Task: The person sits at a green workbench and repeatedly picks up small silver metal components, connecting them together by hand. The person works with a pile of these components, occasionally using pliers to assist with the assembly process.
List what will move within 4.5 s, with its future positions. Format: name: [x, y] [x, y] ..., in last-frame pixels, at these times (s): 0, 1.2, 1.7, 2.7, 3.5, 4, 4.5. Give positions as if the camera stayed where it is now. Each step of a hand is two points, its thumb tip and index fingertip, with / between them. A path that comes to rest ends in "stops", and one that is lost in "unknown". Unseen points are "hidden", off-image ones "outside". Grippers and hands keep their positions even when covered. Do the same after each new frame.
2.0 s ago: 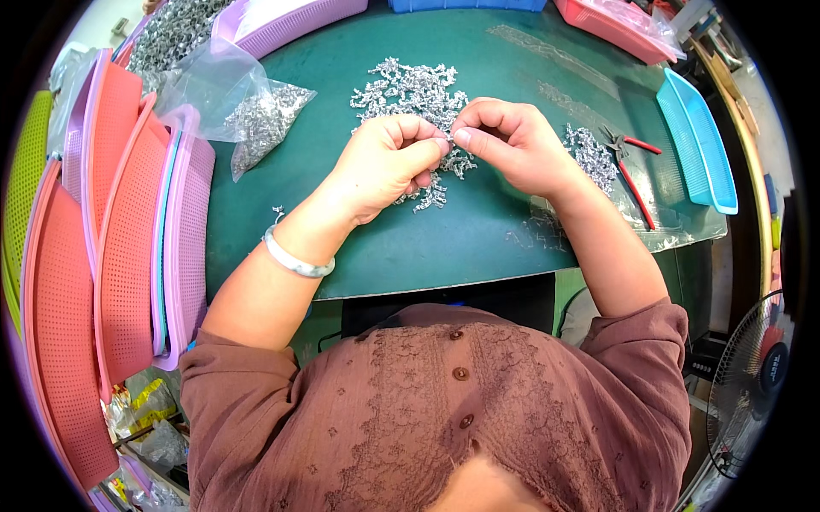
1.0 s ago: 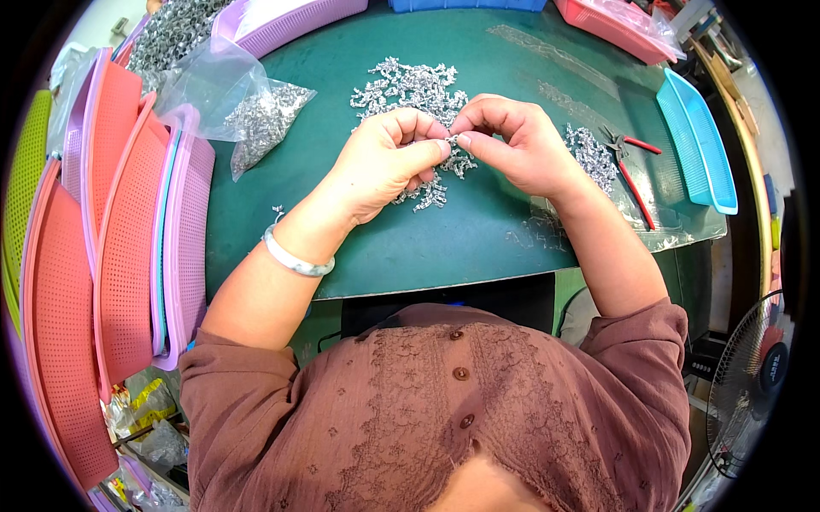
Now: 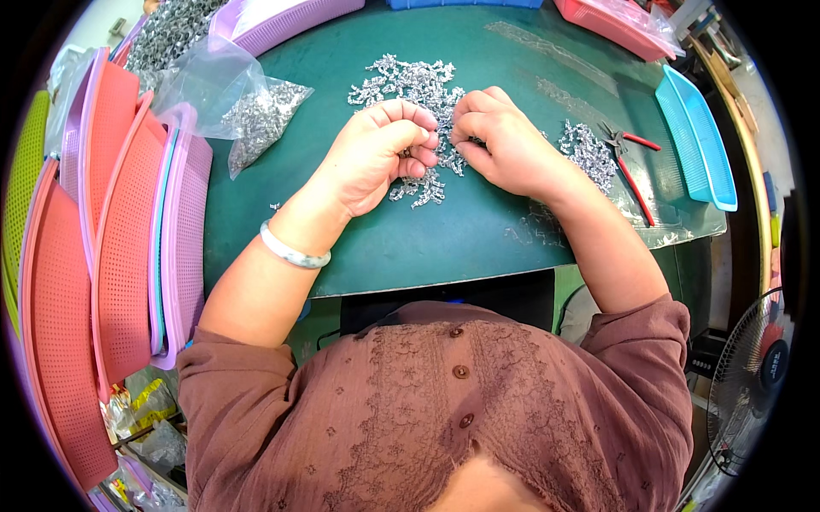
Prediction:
bunch of linked silver metal components: [410, 150] [440, 136] [440, 134] [434, 132] [409, 150] [437, 140] [438, 135]
left hand: [421, 131]/[433, 124] [441, 134]/[447, 147] [443, 138]/[444, 144] [434, 130]/[438, 132] [425, 123]/[432, 127] [439, 140]/[442, 151] [437, 138]/[441, 145]

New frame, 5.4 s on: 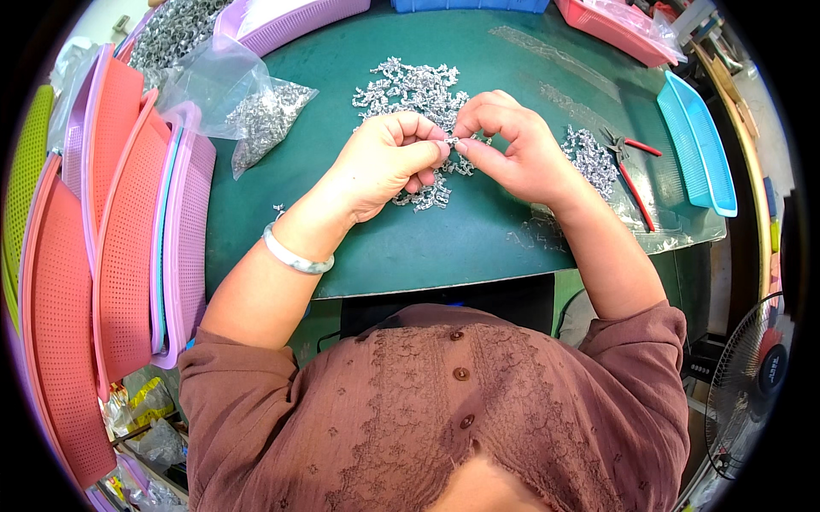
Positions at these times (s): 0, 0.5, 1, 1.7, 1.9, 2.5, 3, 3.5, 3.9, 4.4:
bunch of linked silver metal components: [442, 140] [442, 143] [413, 144] [411, 154] [431, 142] [439, 142] [440, 142] [440, 143] [418, 159] [416, 157]
left hand: [446, 145]/[447, 145] [447, 145]/[448, 143] [413, 130]/[428, 119] [426, 130]/[433, 130] [439, 146]/[440, 148] [443, 143]/[446, 145] [445, 144]/[448, 144] [446, 144]/[449, 145] [432, 137]/[442, 136] [430, 141]/[441, 135]
right hand: [466, 145]/[469, 138] [467, 145]/[469, 139] [463, 150]/[459, 145] [459, 156]/[459, 153] [462, 152]/[463, 146] [462, 146]/[464, 141] [463, 145]/[468, 138] [465, 145]/[467, 137] [480, 138]/[472, 132] [473, 152]/[464, 150]

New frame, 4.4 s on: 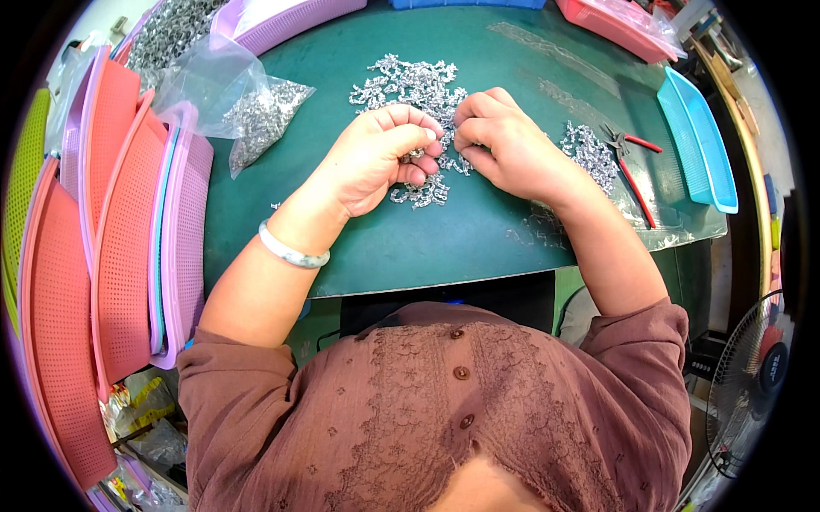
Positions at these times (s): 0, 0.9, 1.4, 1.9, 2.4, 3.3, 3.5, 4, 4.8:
bunch of linked silver metal components: [414, 154] [443, 140] [441, 136] [440, 136] [441, 139] [439, 138] [413, 155] [416, 166] [422, 166]
left hand: [428, 137]/[440, 132] [452, 143]/[452, 151] [444, 140]/[450, 148] [448, 140]/[447, 145] [448, 144]/[449, 144] [447, 144]/[445, 141] [428, 134]/[435, 127] [437, 136]/[443, 142] [442, 140]/[445, 145]
right hand: [472, 149]/[463, 147] [465, 136]/[466, 130] stops

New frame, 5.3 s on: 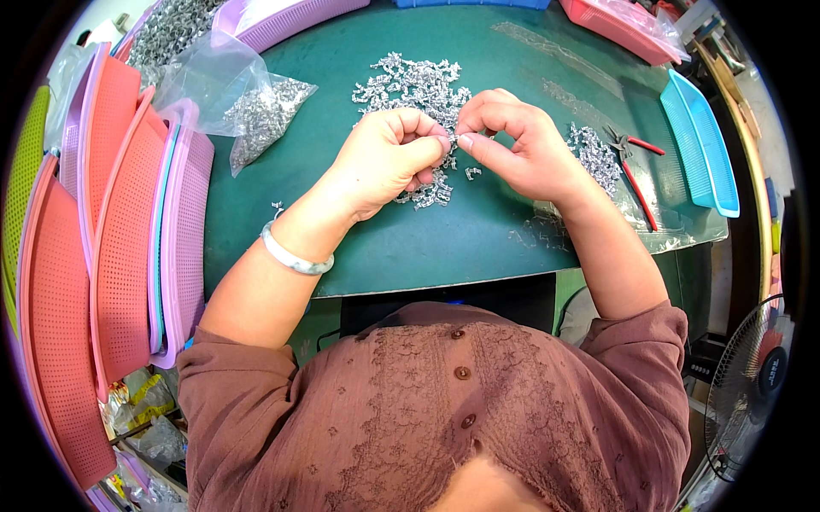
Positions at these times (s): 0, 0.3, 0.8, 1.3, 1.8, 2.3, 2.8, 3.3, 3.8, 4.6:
left hand: [448, 140]/[447, 143] [445, 133]/[447, 141] [445, 133]/[452, 149] [445, 135]/[451, 146] [429, 133]/[439, 130] [428, 137]/[441, 131] [434, 133]/[442, 134] [453, 144]/[453, 153] [452, 141]/[449, 150] [447, 139]/[450, 144]
right hand: [467, 142]/[468, 138] [468, 142]/[469, 138] [471, 141]/[469, 136] [470, 144]/[467, 136] [473, 150]/[464, 143] [469, 159]/[462, 156] [467, 160]/[466, 158] [469, 139]/[474, 132] stops

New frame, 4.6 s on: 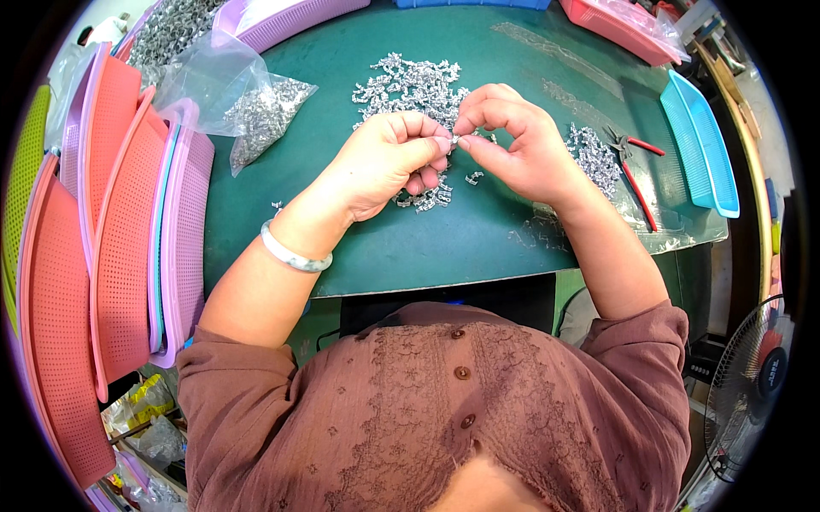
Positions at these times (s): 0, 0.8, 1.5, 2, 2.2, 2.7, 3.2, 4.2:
bunch of linked silver metal components: [422, 169] [419, 152] [419, 165] [434, 176] [429, 173] [427, 172] [420, 166] [419, 153]
small silver metal component: [478, 174] [478, 174] [468, 156] [460, 141] [455, 140] [455, 140] [455, 140] hidden
left hand: [447, 140]/[450, 145] [425, 138]/[438, 132] [442, 148]/[448, 143] [460, 151]/[458, 159] [456, 150]/[456, 158] [456, 146]/[452, 154] [441, 137]/[452, 148] [425, 133]/[441, 133]
right hand: [470, 141]/[468, 133] [495, 174]/[491, 166] [488, 171]/[488, 170] [472, 144]/[474, 137] [470, 145]/[471, 136] [469, 144]/[467, 138] [471, 143]/[470, 135] [484, 179]/[474, 173]

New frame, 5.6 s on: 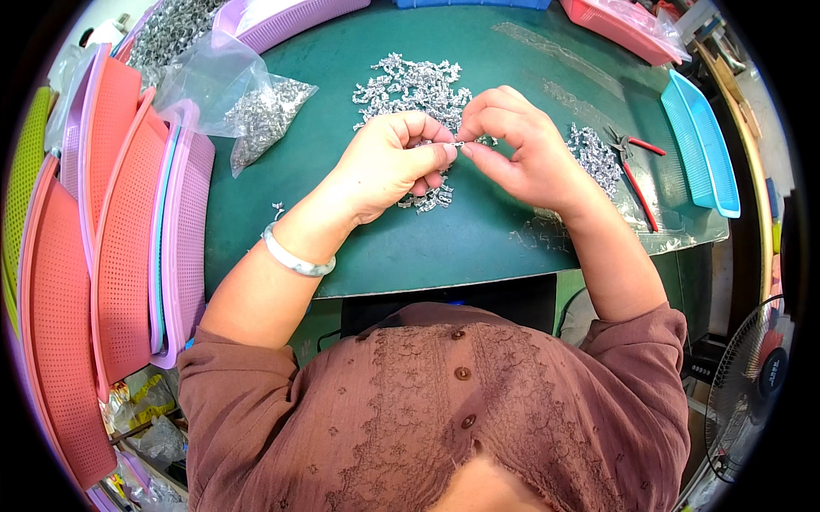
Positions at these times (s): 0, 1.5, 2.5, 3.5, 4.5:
bunch of linked silver metal components: [433, 143] [437, 144] [424, 171] [418, 168] [399, 142]
left hand: [454, 151]/[453, 149] [456, 146]/[459, 153] [453, 141]/[455, 148] [443, 138]/[456, 145] [421, 107]/[433, 117]
right hand: [475, 148]/[476, 143] [478, 143]/[472, 136] [483, 145]/[480, 138] [503, 142]/[505, 136] [468, 155]/[471, 156]

